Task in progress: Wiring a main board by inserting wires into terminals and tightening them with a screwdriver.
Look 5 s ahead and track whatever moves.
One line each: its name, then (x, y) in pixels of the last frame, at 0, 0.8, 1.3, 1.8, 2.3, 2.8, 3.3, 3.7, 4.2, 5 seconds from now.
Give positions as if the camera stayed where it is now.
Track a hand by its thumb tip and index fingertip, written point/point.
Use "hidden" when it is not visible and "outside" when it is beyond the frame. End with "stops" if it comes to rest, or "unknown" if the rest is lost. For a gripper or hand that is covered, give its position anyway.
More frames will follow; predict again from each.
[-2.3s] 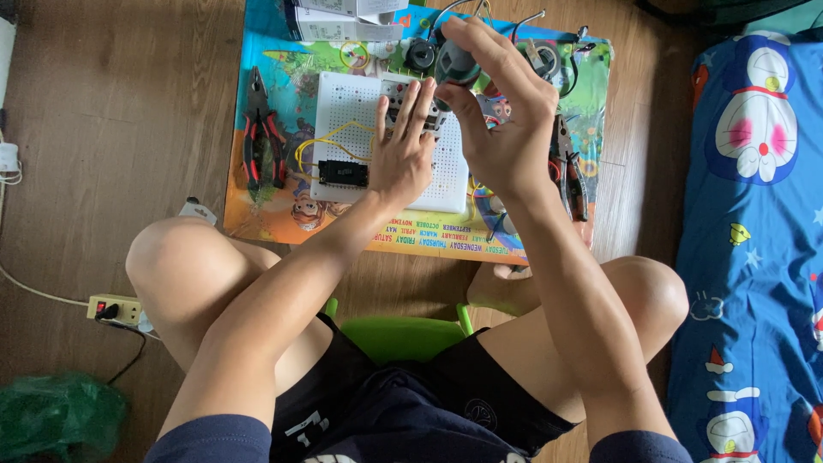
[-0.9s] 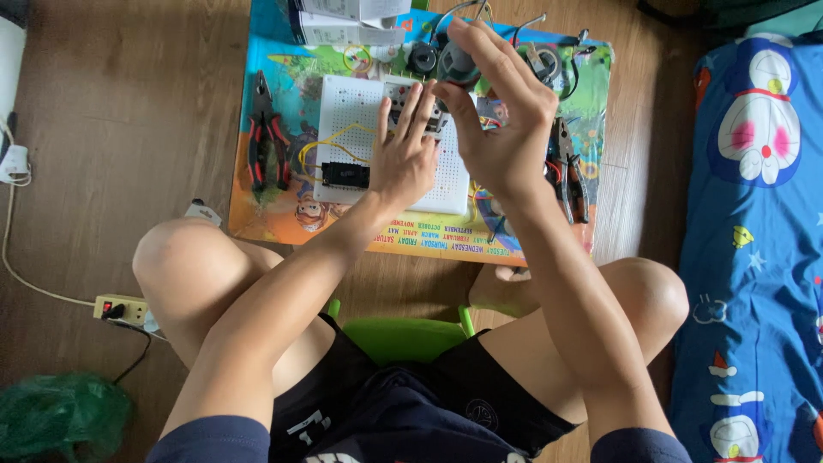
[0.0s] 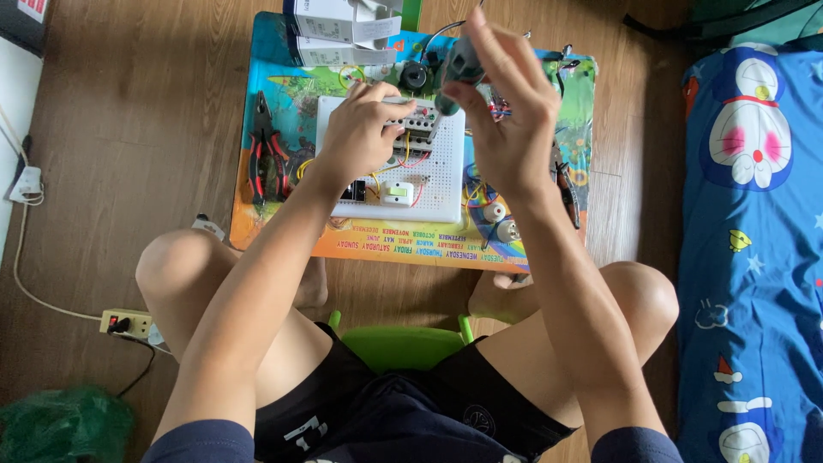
green and gray screwdriver: (457, 77) (420, 85) (407, 85) (410, 88) (408, 98) (401, 84) (394, 93) (403, 104) (405, 106) (405, 99)
left hand: (397, 127)/(412, 104) (381, 98)/(392, 60) (412, 100)/(419, 30) (425, 86)/(439, 53) (448, 98)/(440, 60) (421, 89)/(413, 51) (412, 98)/(413, 60) (417, 106)/(420, 69) (454, 110)/(429, 68) (422, 100)/(432, 63)
right hand: (446, 76)/(475, 20) (416, 90)/(429, 43) (415, 98)/(416, 55) (467, 133)/(470, 101) (424, 173)/(425, 158) (418, 176)/(417, 156) (410, 178)/(411, 170) (413, 177)/(412, 163) (414, 179)/(425, 162) (405, 177)/(409, 161)

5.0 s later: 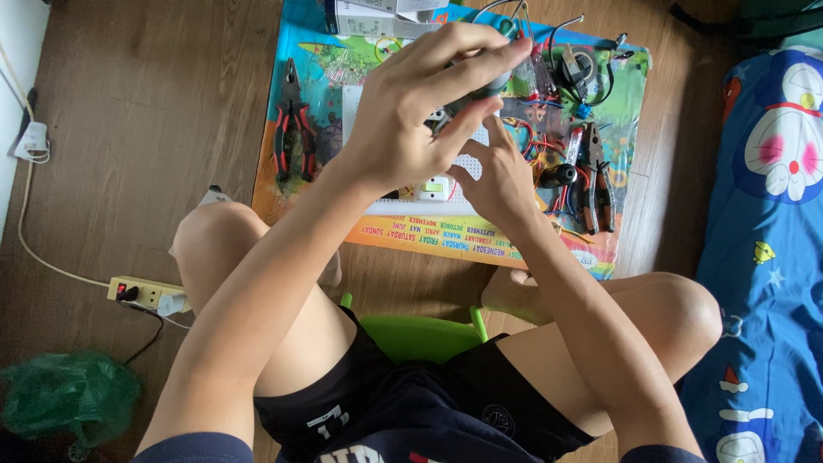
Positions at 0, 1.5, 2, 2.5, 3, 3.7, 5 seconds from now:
left hand: (498, 89)/(524, 49) (497, 87)/(506, 43) (496, 87)/(507, 39) (498, 89)/(507, 37) (498, 87)/(506, 35) (495, 84)/(506, 36) (497, 104)/(513, 57)
right hand: (444, 167)/(449, 150) (446, 164)/(450, 157) (448, 154)/(451, 143) (450, 146)/(447, 136) (456, 147)/(449, 142) (456, 136)/(466, 112) (447, 127)/(457, 130)

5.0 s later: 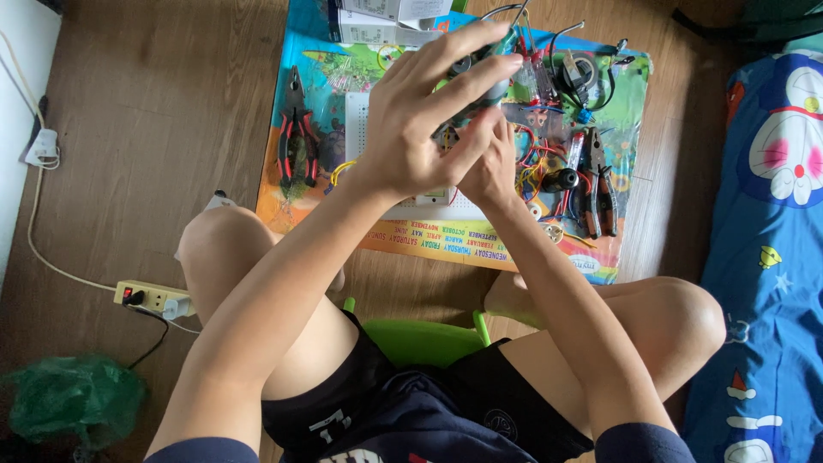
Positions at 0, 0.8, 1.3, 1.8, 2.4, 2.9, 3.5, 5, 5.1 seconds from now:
left hand: (500, 110)/(516, 64) (488, 112)/(515, 68) (502, 98)/(511, 57) (497, 95)/(509, 53) (496, 93)/(510, 55) (505, 97)/(507, 61) (500, 100)/(508, 65) (509, 114)/(516, 64) (493, 114)/(517, 66)

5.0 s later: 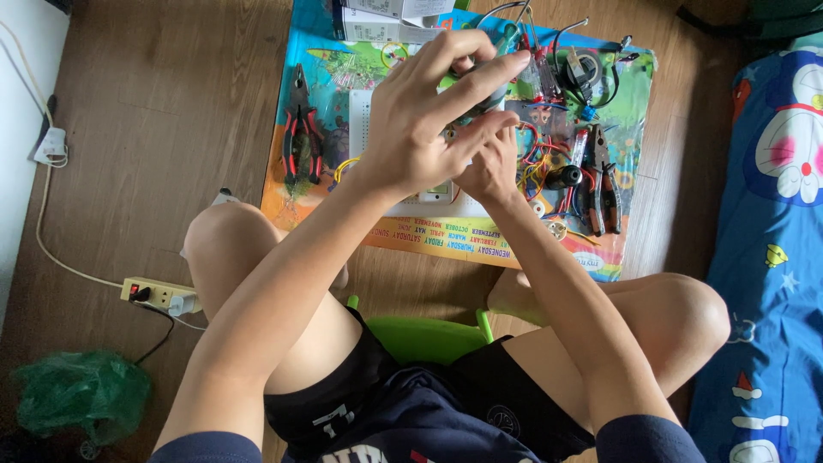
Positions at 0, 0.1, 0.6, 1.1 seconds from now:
left hand: (513, 109)/(520, 58) (496, 108)/(521, 60) (493, 95)/(518, 48) (496, 97)/(521, 49)

